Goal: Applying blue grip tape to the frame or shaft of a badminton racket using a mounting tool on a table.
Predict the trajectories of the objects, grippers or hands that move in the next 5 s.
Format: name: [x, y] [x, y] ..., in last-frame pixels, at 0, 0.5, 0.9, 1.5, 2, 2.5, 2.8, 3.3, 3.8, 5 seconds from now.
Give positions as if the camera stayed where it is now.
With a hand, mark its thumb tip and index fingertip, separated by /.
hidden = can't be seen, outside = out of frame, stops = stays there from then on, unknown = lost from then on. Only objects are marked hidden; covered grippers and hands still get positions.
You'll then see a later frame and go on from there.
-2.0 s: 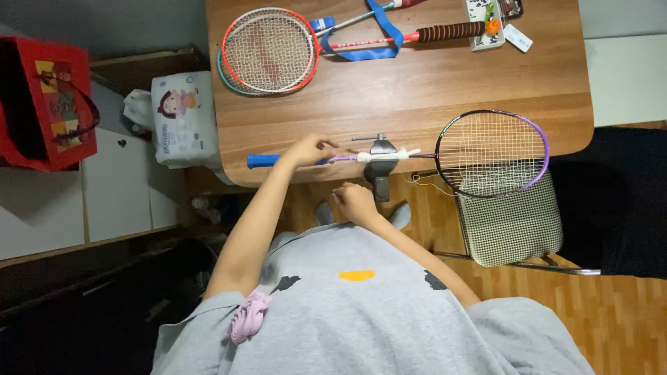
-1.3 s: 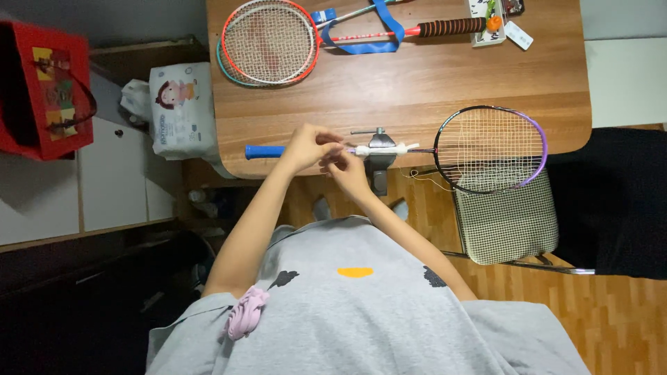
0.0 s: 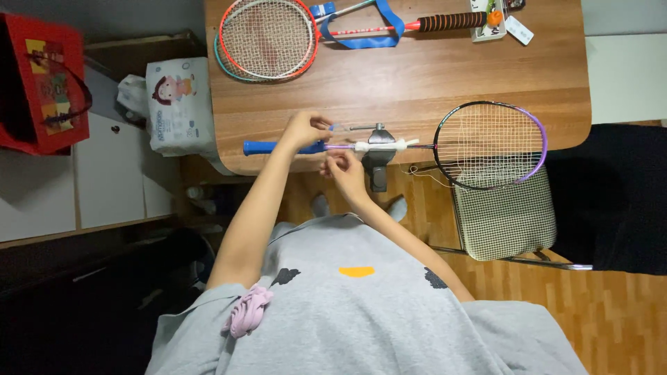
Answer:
blue grip tape: [328, 131] [326, 143] [334, 134] [331, 156] [325, 137] [317, 128] [325, 123] [336, 136] [319, 176] [315, 149]
left hand: [330, 135]/[332, 125] [318, 124]/[318, 122] [334, 140]/[333, 118] [327, 137]/[324, 137] [326, 130]/[326, 126] [318, 141]/[319, 134] [311, 146]/[313, 118] [322, 149]/[326, 142] [312, 180]/[317, 167] [318, 131]/[317, 121]
right hand: [329, 158]/[328, 155] [325, 152]/[321, 153] [332, 145]/[327, 143] [333, 167]/[332, 171] [330, 170]/[326, 158] [317, 145]/[314, 139] [320, 132]/[319, 131] [323, 145]/[325, 145] [318, 190]/[315, 200] [320, 180]/[318, 174]

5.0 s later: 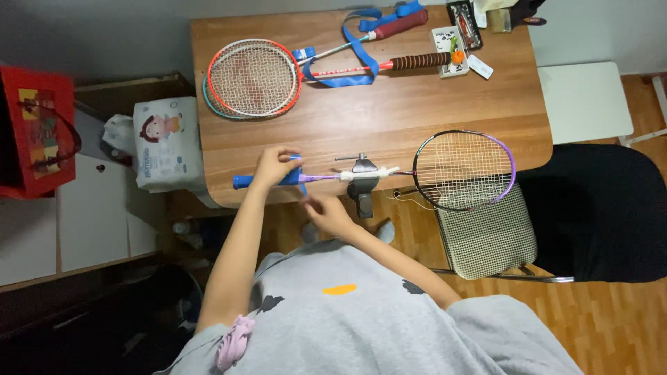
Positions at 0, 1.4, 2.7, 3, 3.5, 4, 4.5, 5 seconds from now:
blue grip tape: [299, 179] [294, 191] [301, 183] [296, 173] [284, 186] [296, 179] [292, 185] [301, 198]
left hand: [301, 162]/[300, 152] [290, 181]/[301, 189] [299, 166]/[304, 156] [293, 165]/[296, 158] [279, 171]/[293, 185] [293, 194]/[299, 201] [294, 195]/[302, 196] [281, 190]/[284, 198]
right hand: [307, 208]/[304, 202] [301, 201]/[293, 192] [306, 202]/[303, 195] [306, 156]/[299, 161] [283, 196]/[287, 195] [295, 184]/[284, 179] [297, 204]/[289, 190] [308, 223]/[295, 220]

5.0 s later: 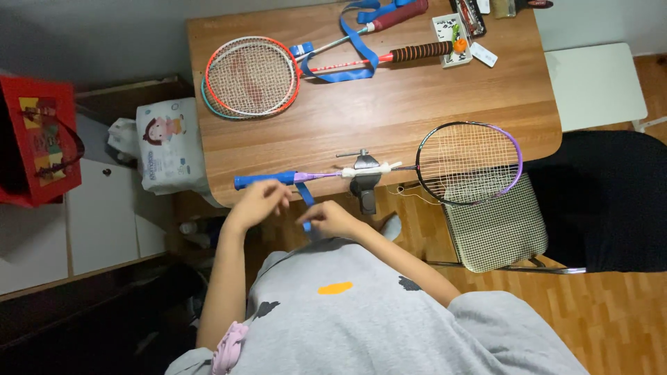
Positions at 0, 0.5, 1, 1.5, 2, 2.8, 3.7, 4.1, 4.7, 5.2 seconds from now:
blue grip tape: [305, 198] [303, 190] [304, 186] [292, 184] [301, 193] [301, 202] [296, 185] [299, 178] [304, 189] [301, 204]
left hand: [285, 191]/[289, 198] [297, 168]/[292, 167] [299, 165]/[300, 155] [287, 168]/[305, 179] [300, 204]/[309, 209] [294, 222]/[309, 213] [296, 162]/[300, 156] [291, 191]/[292, 187] [302, 209]/[313, 207] [303, 210]/[317, 215]
right hand: [312, 223]/[299, 220] [324, 223]/[307, 219] [314, 190]/[307, 184] [293, 200]/[295, 196] [314, 203]/[296, 186] [301, 209]/[296, 211] [306, 189]/[306, 182] [298, 182]/[296, 183] [316, 193]/[297, 182] [314, 219]/[298, 214]

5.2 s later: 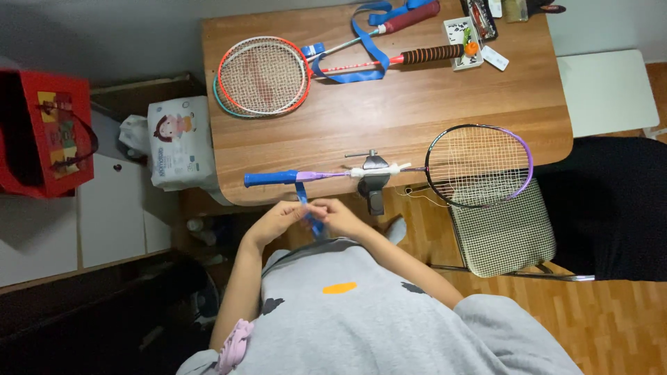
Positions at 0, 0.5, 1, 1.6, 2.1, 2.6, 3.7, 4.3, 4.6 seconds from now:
blue grip tape: [306, 205] [310, 209] [304, 197] [298, 191] [299, 180] [304, 195] [297, 209] [295, 195] [296, 192]
left hand: [308, 211]/[322, 216] [294, 223]/[299, 223] [300, 164]/[293, 163] [299, 170]/[302, 165] [297, 191]/[307, 180] [303, 205]/[312, 208] [283, 209]/[297, 204] [292, 166]/[291, 165] [292, 167]/[291, 166]
right hand: [319, 220]/[302, 215] [322, 215]/[312, 220] [322, 219]/[308, 224] [315, 173]/[301, 179] [301, 193]/[301, 192] [315, 201]/[303, 190] [305, 222]/[302, 226] [320, 246]/[315, 240] [319, 246]/[314, 239]

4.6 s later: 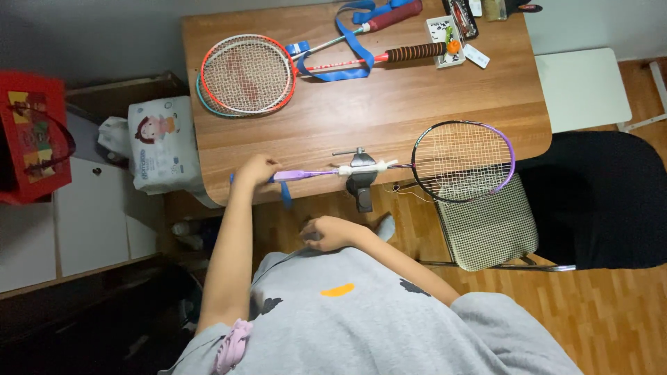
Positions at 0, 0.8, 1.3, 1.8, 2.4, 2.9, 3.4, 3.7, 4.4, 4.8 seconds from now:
blue grip tape: [285, 193] [286, 185] [279, 185] [284, 189] [302, 199] [295, 210] [302, 197] [293, 211] [286, 189] [286, 187]
left hand: [281, 168]/[279, 168] [274, 172]/[271, 162] [272, 175]/[263, 168] [281, 172]/[286, 163] [287, 214]/[292, 214] [297, 204]/[305, 202] [292, 214]/[294, 208] [270, 202]/[286, 188] [279, 163]/[274, 159] [285, 165]/[280, 166]
right hand: [309, 245]/[304, 239] [288, 166]/[283, 161] [288, 174]/[274, 172] [293, 202]/[282, 210] [318, 185]/[304, 200] [292, 239]/[287, 245] [313, 188]/[299, 192] [299, 222]/[293, 230] [323, 243]/[301, 240] [317, 243]/[302, 238]

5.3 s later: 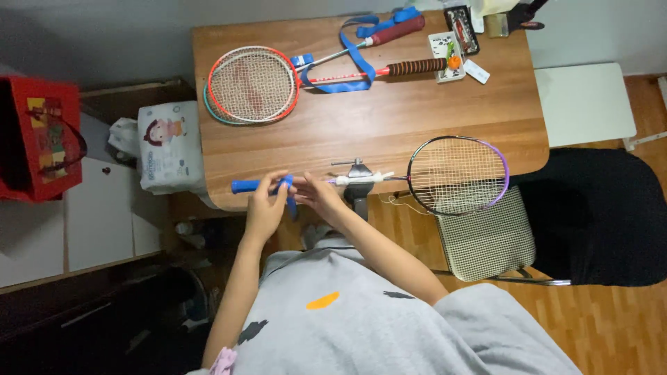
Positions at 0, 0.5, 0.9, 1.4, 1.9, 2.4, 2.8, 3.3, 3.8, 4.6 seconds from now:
blue grip tape: [288, 191] [270, 214] [279, 203] [284, 207] [283, 202] [276, 194] [278, 199] [267, 171] [255, 204] [269, 198]
left hand: [284, 183]/[284, 172] [269, 200]/[285, 200] [275, 210]/[290, 214] [276, 227]/[294, 202] [278, 220]/[286, 222] [258, 190]/[266, 186] [277, 178]/[278, 176] [260, 183]/[264, 179] [241, 181]/[262, 186] [263, 210]/[271, 213]
right hand: [308, 173]/[293, 179] [279, 227]/[279, 232] [289, 208]/[276, 201] [287, 225]/[277, 227] [289, 209]/[272, 198] [290, 243]/[289, 234] [298, 230]/[297, 225] [285, 157]/[268, 163] [268, 221]/[267, 227] [281, 214]/[268, 211]

